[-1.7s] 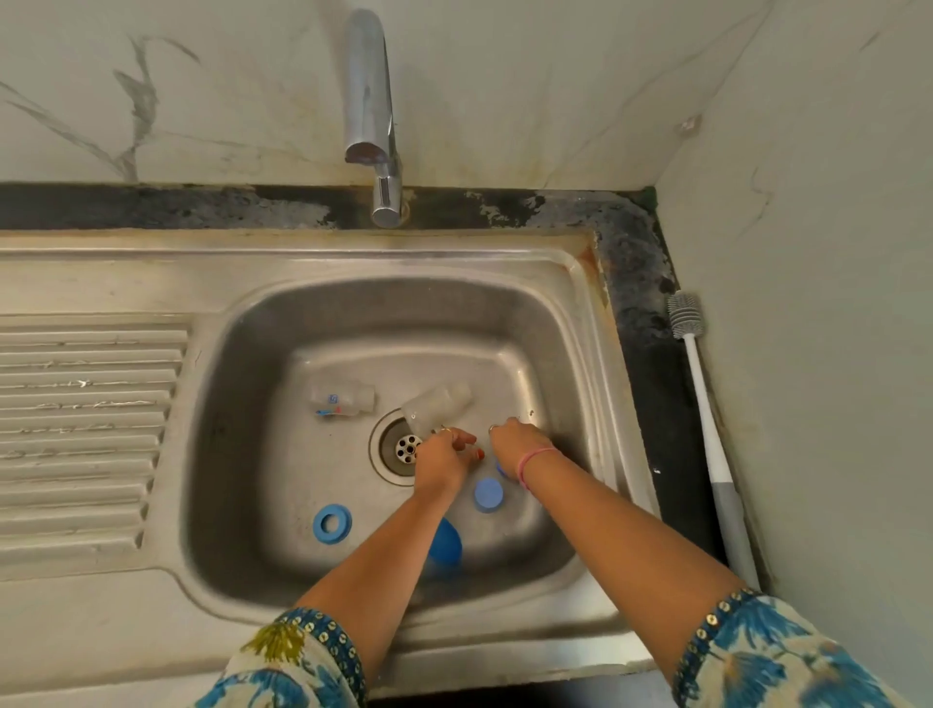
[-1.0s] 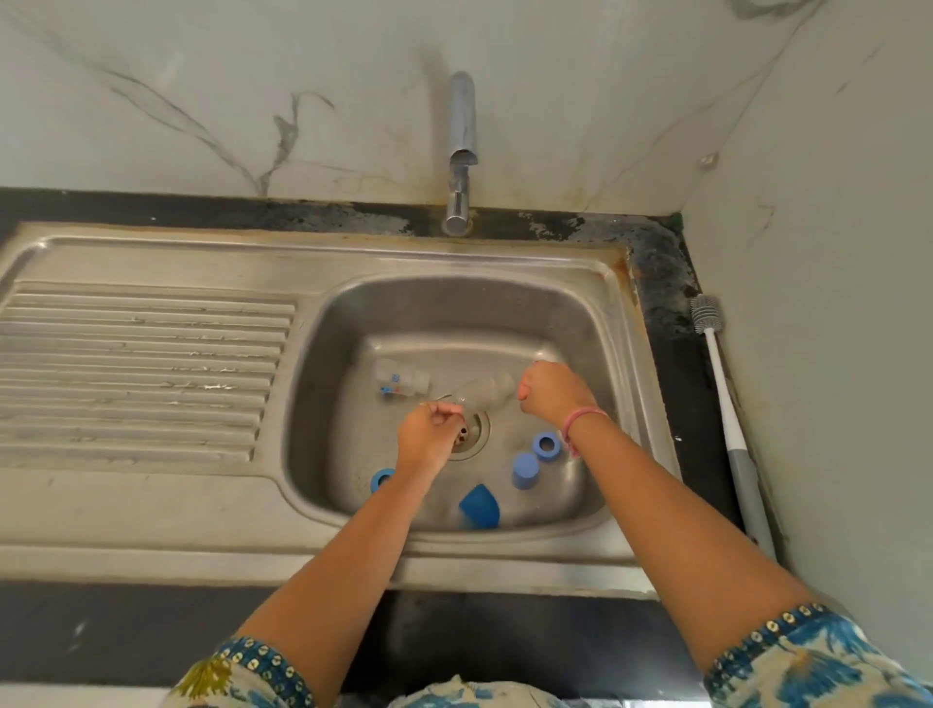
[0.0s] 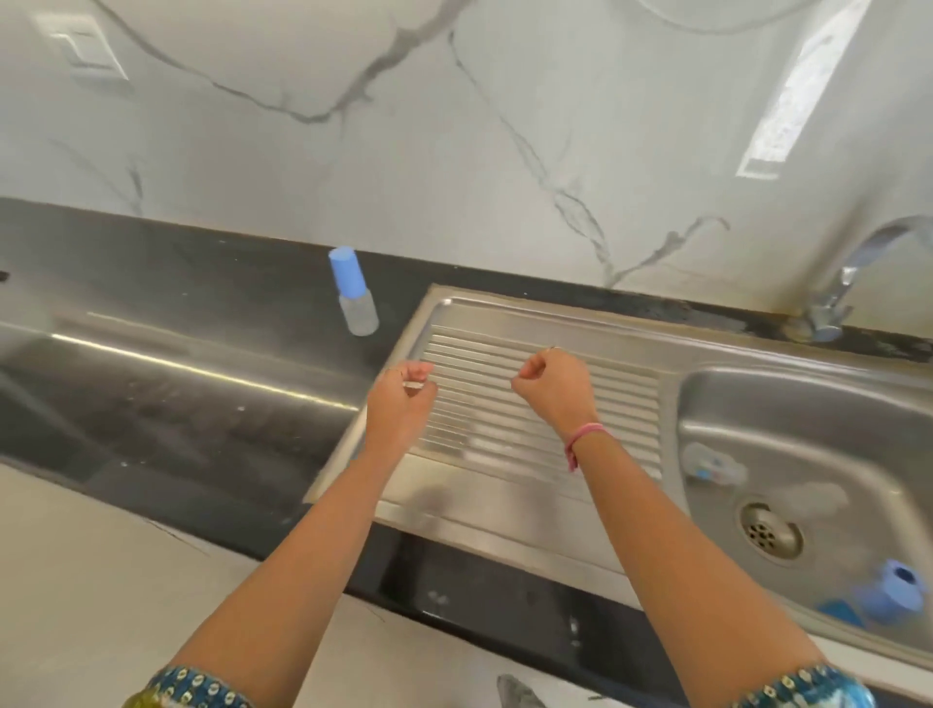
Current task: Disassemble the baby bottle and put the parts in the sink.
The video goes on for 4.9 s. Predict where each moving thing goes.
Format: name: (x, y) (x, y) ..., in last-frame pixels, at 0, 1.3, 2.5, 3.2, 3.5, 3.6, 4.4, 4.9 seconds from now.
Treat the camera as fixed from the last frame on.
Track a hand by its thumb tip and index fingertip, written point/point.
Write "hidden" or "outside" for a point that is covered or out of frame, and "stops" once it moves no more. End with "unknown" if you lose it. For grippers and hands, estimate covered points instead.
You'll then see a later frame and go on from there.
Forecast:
clear baby bottle body: (359, 312) (427, 316) (659, 437) (850, 550) (805, 553) (803, 534) (753, 496) (715, 459)
light blue bottle cap: (345, 269) (390, 255) (646, 342) (919, 469) (925, 488) outside outside (803, 516)
light blue screw ring: (351, 289) (408, 285) (648, 374) (878, 494) (840, 502) (861, 513) (793, 456) (741, 429)
clear bottle nipple: hidden hidden hidden hidden hidden hidden (822, 436) (764, 411)
left hand: (432, 383)/(431, 370) (404, 239)/(390, 247) (673, 332)/(652, 326) (928, 464)/(887, 490) outside/(860, 486) (930, 559)/(886, 497) (852, 485)/(807, 447) (773, 475)/(748, 424)
right hand: (520, 382)/(520, 381) (408, 327)/(442, 286) (687, 455)/(640, 435) outside/(859, 579) (894, 616)/(874, 488) outside/(885, 479) outside (788, 532)/(783, 499)

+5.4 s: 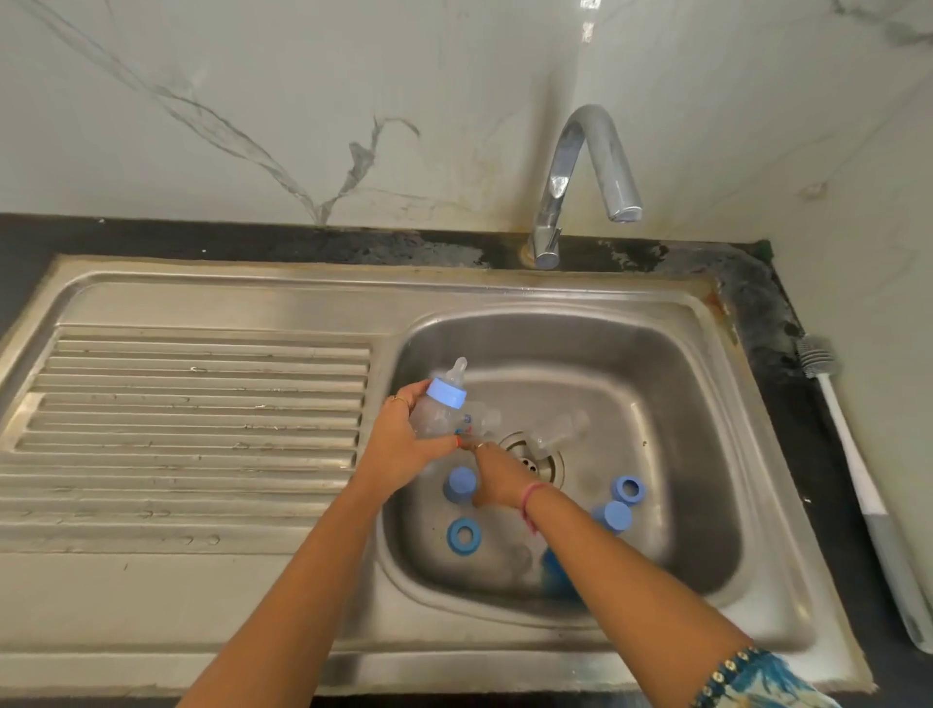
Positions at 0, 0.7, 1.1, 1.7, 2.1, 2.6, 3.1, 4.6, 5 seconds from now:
clear baby bottle body: (433, 419) (482, 448) (507, 450) (562, 477) (567, 467) (527, 465) (513, 541) (522, 560) (522, 560)
light blue screw ring: (446, 393) (505, 402) (536, 417) (567, 409) (593, 402) (664, 362) (604, 421) (584, 430) (579, 436)
clear bottle nipple: (456, 372) (529, 393) (561, 403) (606, 382) (615, 358) (621, 380) (626, 395) (612, 432) (610, 441)
left hand: (463, 442)/(438, 385) (502, 458)/(485, 393) (522, 465)/(506, 400) (580, 487)/(556, 454) (510, 390)/(536, 411) (506, 438)/(559, 473) (523, 541)/(491, 502) (599, 466)/(578, 406) (581, 465)/(573, 403)
right hand: (473, 502)/(460, 446) (488, 407)/(482, 410) (523, 414)/(516, 419) (538, 394)/(561, 395) (554, 377)/(565, 362) (643, 328)/(654, 336) (584, 395)/(578, 394) (603, 418)/(576, 411) (616, 450)/(611, 426)

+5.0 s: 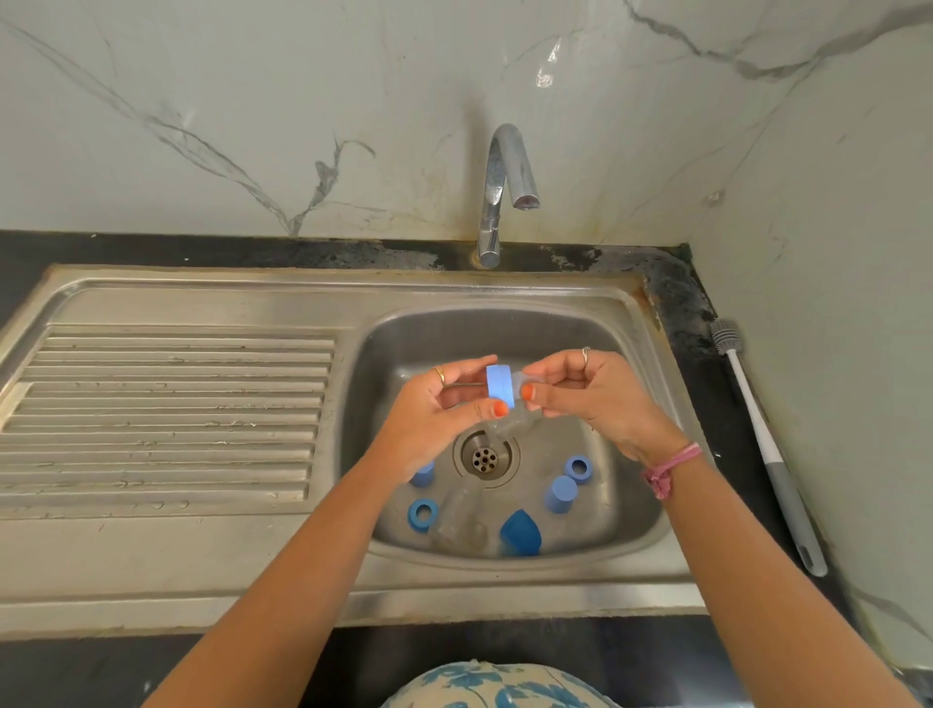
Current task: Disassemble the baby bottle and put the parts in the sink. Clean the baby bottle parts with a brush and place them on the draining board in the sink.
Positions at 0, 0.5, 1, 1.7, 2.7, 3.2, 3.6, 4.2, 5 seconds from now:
light blue screw ring: (500, 387) (496, 369) (506, 387) (533, 414) (564, 408) stops
clear bottle nipple: (522, 387) (515, 363) (525, 384) hidden (545, 408) (537, 408) (541, 411) (548, 415) hidden
left hand: (501, 410)/(496, 361) (497, 385)/(499, 343) (506, 403)/(510, 361) (530, 411)/(539, 423) (553, 408)/(545, 398) (539, 410)/(534, 399) (529, 406)/(528, 398) (491, 427)/(487, 417) (452, 448)/(460, 446)
right hand: (526, 393)/(524, 376) (506, 367)/(516, 365) (525, 388)/(512, 383) (534, 443)/(524, 402) (582, 399)/(574, 401) (583, 405)/(573, 405) (584, 402)/(573, 401) (588, 425)/(573, 423) (563, 472)/(559, 451)

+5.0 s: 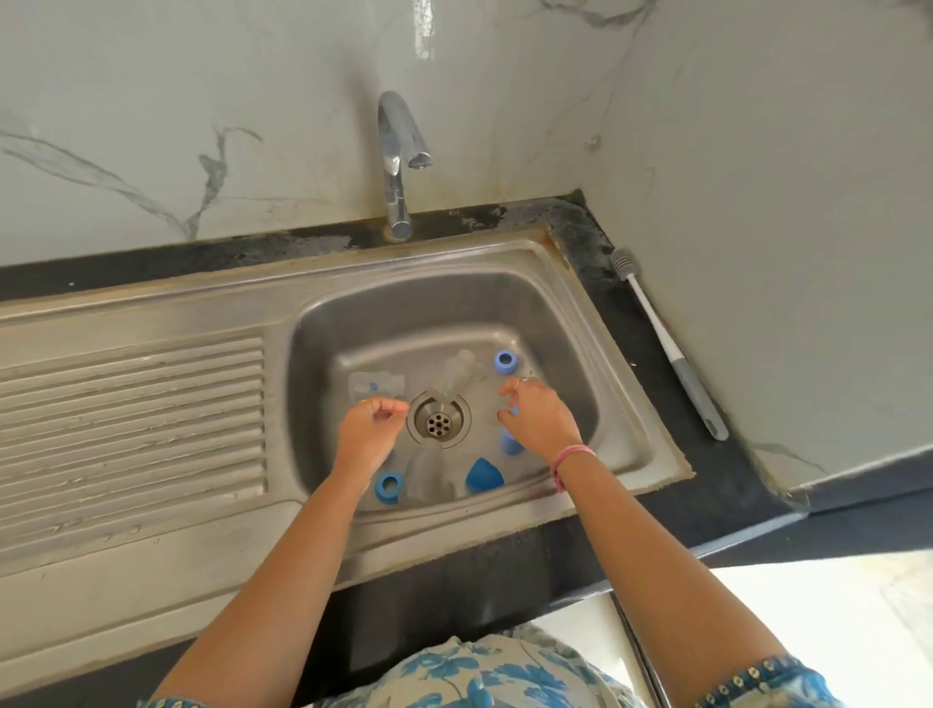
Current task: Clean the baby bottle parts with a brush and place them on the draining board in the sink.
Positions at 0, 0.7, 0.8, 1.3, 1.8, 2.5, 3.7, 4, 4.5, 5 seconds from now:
clear bottle nipple: (493, 415) (493, 415) (493, 415) (493, 415) (493, 415) hidden (385, 316) (392, 311) hidden hidden
white and grey bottle brush: (666, 342) (666, 342) (666, 341) (641, 343) (572, 341) (556, 365) (516, 369) (511, 368) (517, 325) (512, 328)
left hand: (401, 412)/(409, 407) (412, 407)/(423, 400) (412, 406)/(423, 399) (410, 409)/(420, 402) (430, 409)/(440, 403) (479, 413)/(496, 395) (388, 313)/(378, 306) (392, 305)/(371, 288) (405, 237)/(413, 185) (401, 249)/(399, 193)
right hand: (507, 409)/(501, 393) (628, 339)/(633, 310) (642, 345)/(649, 318) (642, 345)/(653, 339) (578, 333)/(575, 351) (552, 340)/(545, 358) (511, 373)/(511, 365) (509, 373)/(510, 367) (505, 320)/(508, 315) (503, 322)/(505, 317)

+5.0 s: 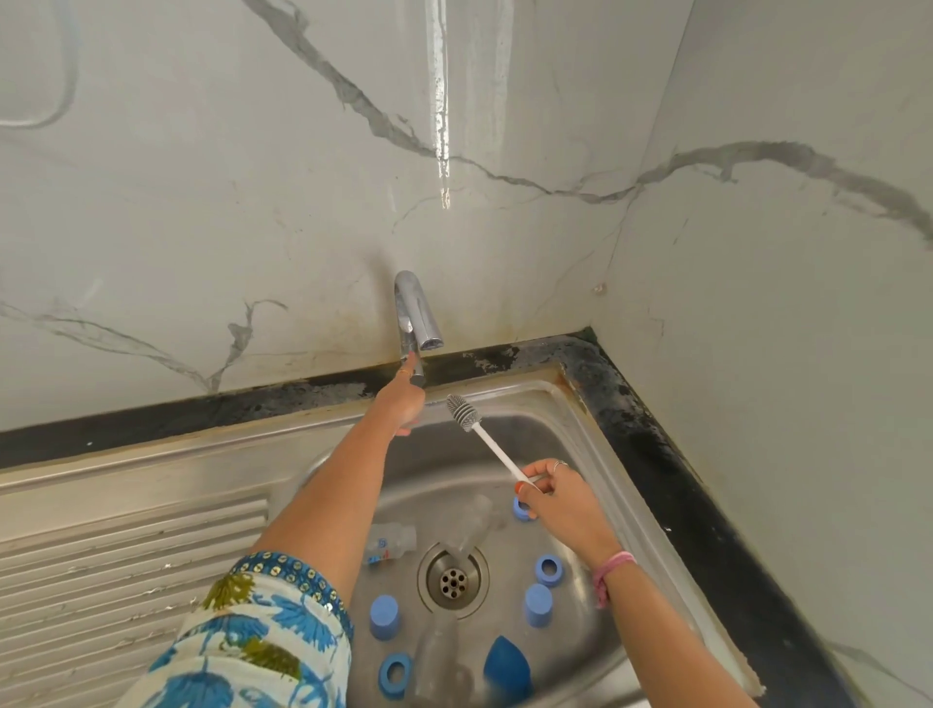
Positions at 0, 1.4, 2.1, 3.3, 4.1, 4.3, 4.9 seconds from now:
white and grey bottle brush: (531, 486) (535, 480) (519, 500) (526, 508) (532, 528) (535, 511) (532, 516)
left hand: (415, 404)/(414, 348) (434, 402)/(435, 399) (442, 371)/(448, 382) (430, 368)/(437, 384) (423, 392)/(432, 408) (435, 401)/(448, 407) (439, 398)/(455, 406)
right hand: (520, 486)/(522, 481) (536, 483)/(515, 451) (503, 473)/(478, 476) (518, 498)/(519, 529) (526, 510)/(528, 550) (523, 508)/(537, 517) (521, 518)/(540, 524)

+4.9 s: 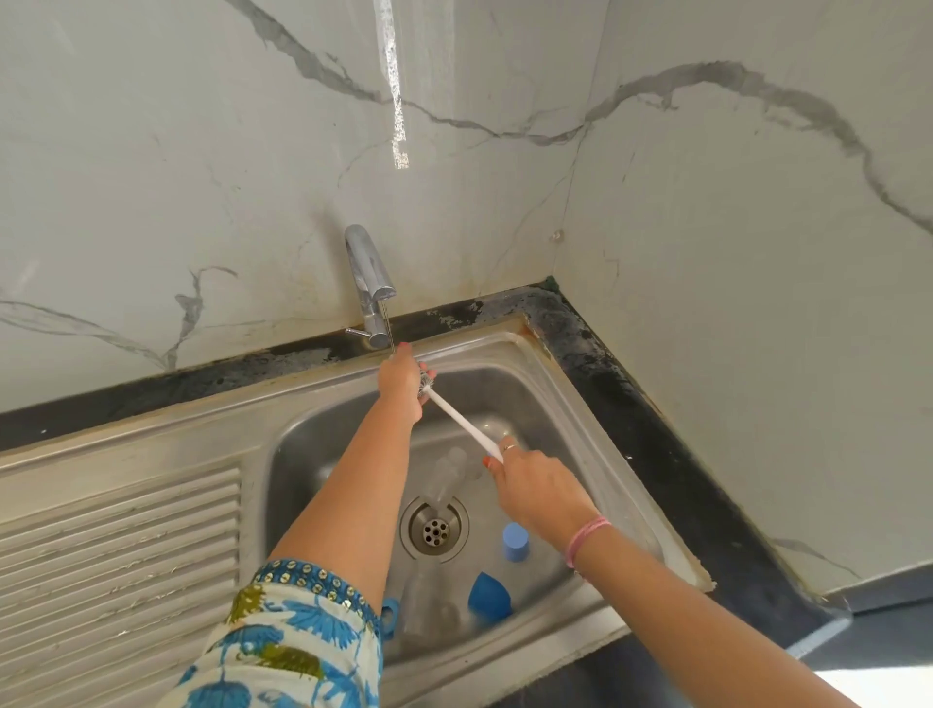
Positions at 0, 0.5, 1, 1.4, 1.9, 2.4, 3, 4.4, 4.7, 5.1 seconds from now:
white and grey bottle brush: (500, 457) (500, 460) (485, 462) (491, 461) (489, 458) (503, 459) (487, 458) (534, 463) (538, 474) (541, 479)
left hand: (403, 354)/(419, 360) (401, 345)/(418, 358) (400, 348)/(409, 354) (417, 328)/(421, 343) (402, 334)/(411, 348) (397, 352)/(410, 357) (408, 341)/(415, 353) (390, 347)/(413, 350) (396, 362)/(414, 358) (414, 364)/(411, 364)
right hand: (489, 459)/(509, 464) (485, 458)/(496, 468) (478, 449)/(475, 482) (482, 445)/(490, 481) (477, 445)/(490, 480) (483, 448)/(501, 473) (474, 442)/(490, 478) (518, 455)/(526, 484) (521, 475)/(533, 492) (522, 481)/(537, 493)

